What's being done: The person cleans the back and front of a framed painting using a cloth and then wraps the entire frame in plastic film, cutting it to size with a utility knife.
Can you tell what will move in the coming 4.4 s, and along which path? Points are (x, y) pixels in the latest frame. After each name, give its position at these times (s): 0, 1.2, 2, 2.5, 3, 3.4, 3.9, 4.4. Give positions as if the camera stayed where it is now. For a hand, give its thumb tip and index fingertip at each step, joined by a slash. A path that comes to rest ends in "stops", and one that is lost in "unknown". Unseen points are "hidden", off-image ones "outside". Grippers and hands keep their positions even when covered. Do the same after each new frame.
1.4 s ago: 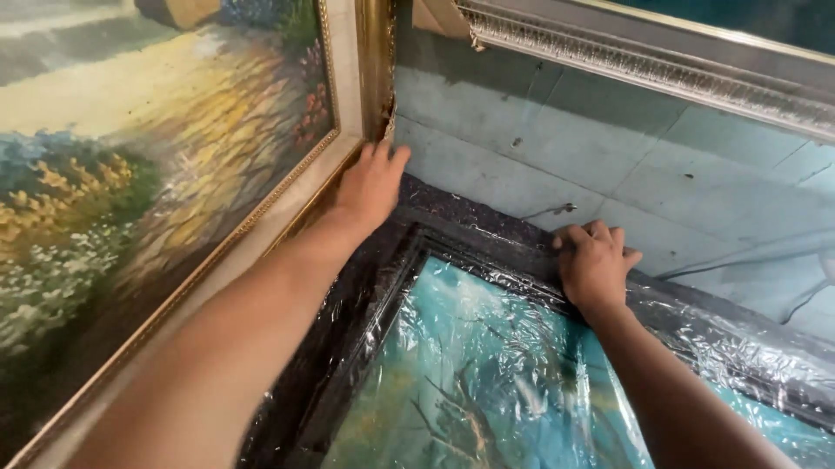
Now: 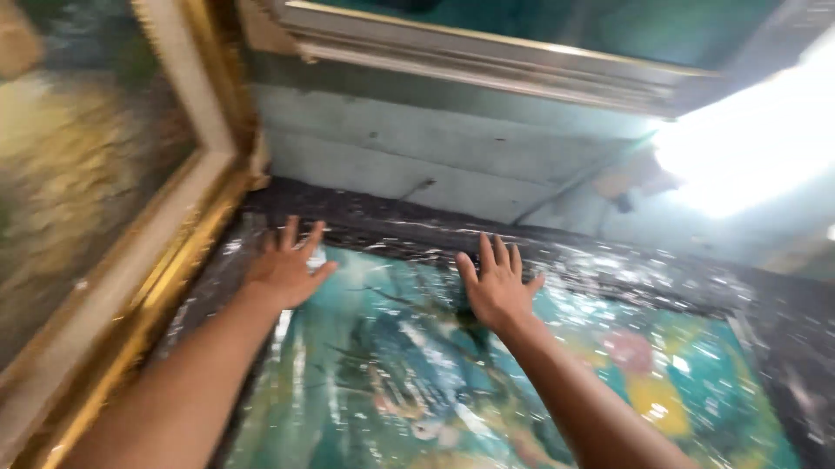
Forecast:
clear plastic film sheet: (483, 365) (539, 360) (558, 352) (563, 354) (572, 357) (581, 353) (587, 353) (558, 354)
left hand: (332, 263)/(317, 226) (791, 344)/(748, 301) (780, 342)/(740, 300) (788, 343)/(747, 302) outside/(832, 358) outside outside (740, 313)/(721, 309)
right hand: (463, 254)/(484, 237) (788, 304)/(779, 285) (811, 276)/(819, 280) outside outside (834, 292)/outside outside (784, 300)/(770, 313)

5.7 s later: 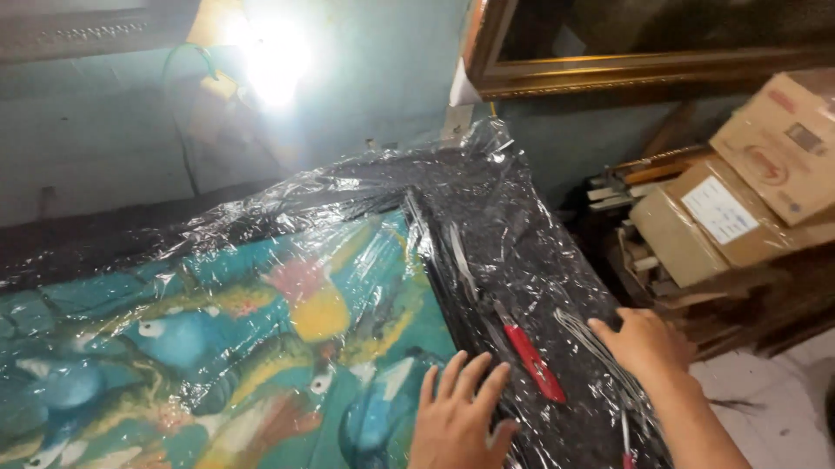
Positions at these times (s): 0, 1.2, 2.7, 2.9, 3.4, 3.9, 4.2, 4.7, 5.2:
clear plastic film sheet: (300, 345) (300, 345) (300, 345) (300, 345) (300, 345) (283, 415) (297, 431) (292, 411) (292, 411)
red utility knife: (528, 354) (653, 287) outside outside outside outside outside outside outside
left hand: (508, 421)/(497, 362) (493, 446)/(467, 387) outside outside outside outside unknown
right hand: (594, 310)/(625, 306) (670, 382)/(678, 372) outside outside outside outside outside outside outside

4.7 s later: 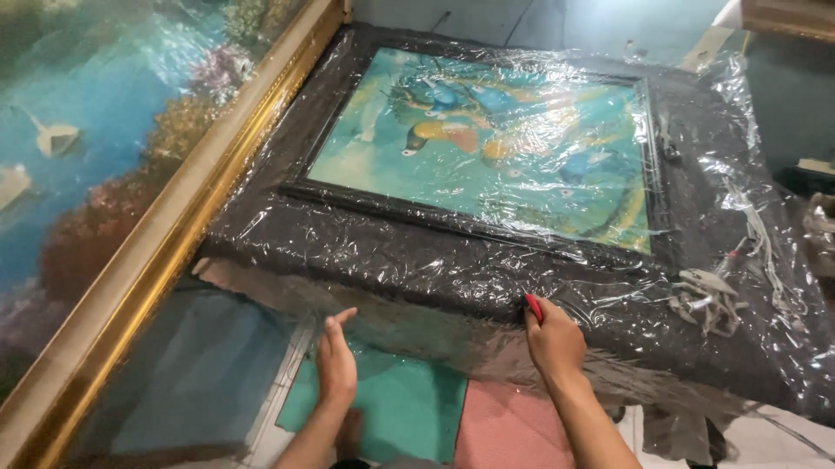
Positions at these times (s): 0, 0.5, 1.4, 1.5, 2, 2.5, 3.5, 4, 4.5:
red utility knife: (534, 306) (596, 283) (592, 284) (598, 281) (598, 286) (591, 287) stops
left hand: (325, 322)/(353, 309) (327, 221)/(283, 203) (313, 215)/(285, 200) stops
right hand: (530, 308)/(525, 305) (561, 292)/(587, 290) (567, 298)/(573, 292) (574, 295)/(575, 295) (576, 298)/(579, 294) (573, 301)/(578, 297) (569, 306)/(578, 303) (558, 307)/(572, 303) (557, 307)/(571, 304)

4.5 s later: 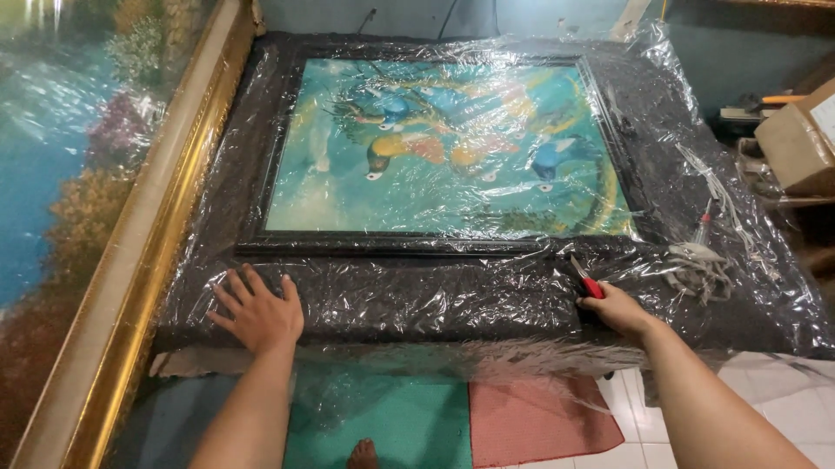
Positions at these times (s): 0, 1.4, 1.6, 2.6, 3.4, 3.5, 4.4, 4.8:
clear plastic film sheet: (453, 197) (453, 197) (453, 197) (453, 197) (438, 201) (435, 199) (369, 184) (363, 183)
red utility knife: (590, 284) (590, 284) (590, 282) (590, 283) (602, 260) (593, 242) (197, 272) (188, 276)
left hand: (284, 279)/(246, 269) (283, 277)/(247, 269) (284, 278)/(247, 269) (284, 277)/(247, 269) (195, 291)/(176, 266) (192, 300)/(170, 271) (150, 288)/(171, 258) (159, 287)/(177, 257)
right hand: (564, 310)/(574, 302) (565, 310)/(573, 303) (566, 310)/(576, 304) (566, 310)/(576, 303) (585, 281)/(588, 284) (566, 260)/(569, 260) (201, 281)/(210, 271) (206, 277)/(210, 274)

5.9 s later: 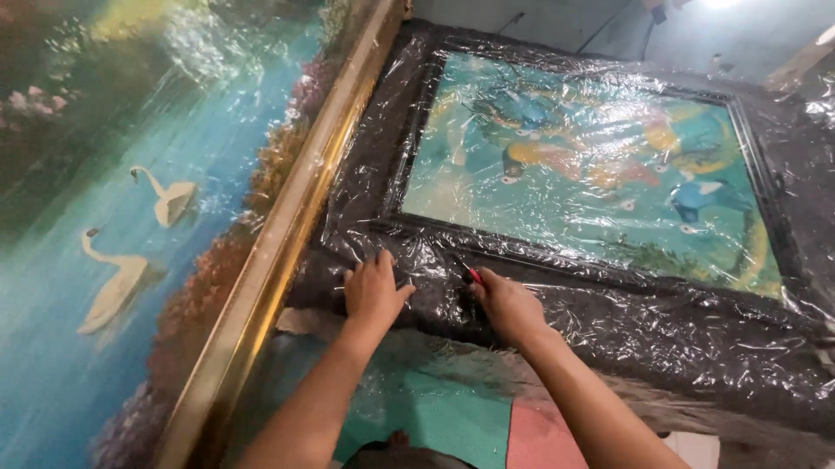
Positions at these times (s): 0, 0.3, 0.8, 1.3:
clear plastic film sheet: (568, 208) (570, 208) (571, 208) (583, 214)
red utility knife: (474, 275) (454, 272) (428, 270) (558, 307)
left hand: (412, 289)/(392, 268) (417, 286)/(409, 255) (404, 279)/(420, 244) (396, 278)/(420, 237)
right hand: (471, 287)/(475, 277) (462, 285)/(463, 277) (447, 279)/(457, 286) (575, 315)/(582, 315)

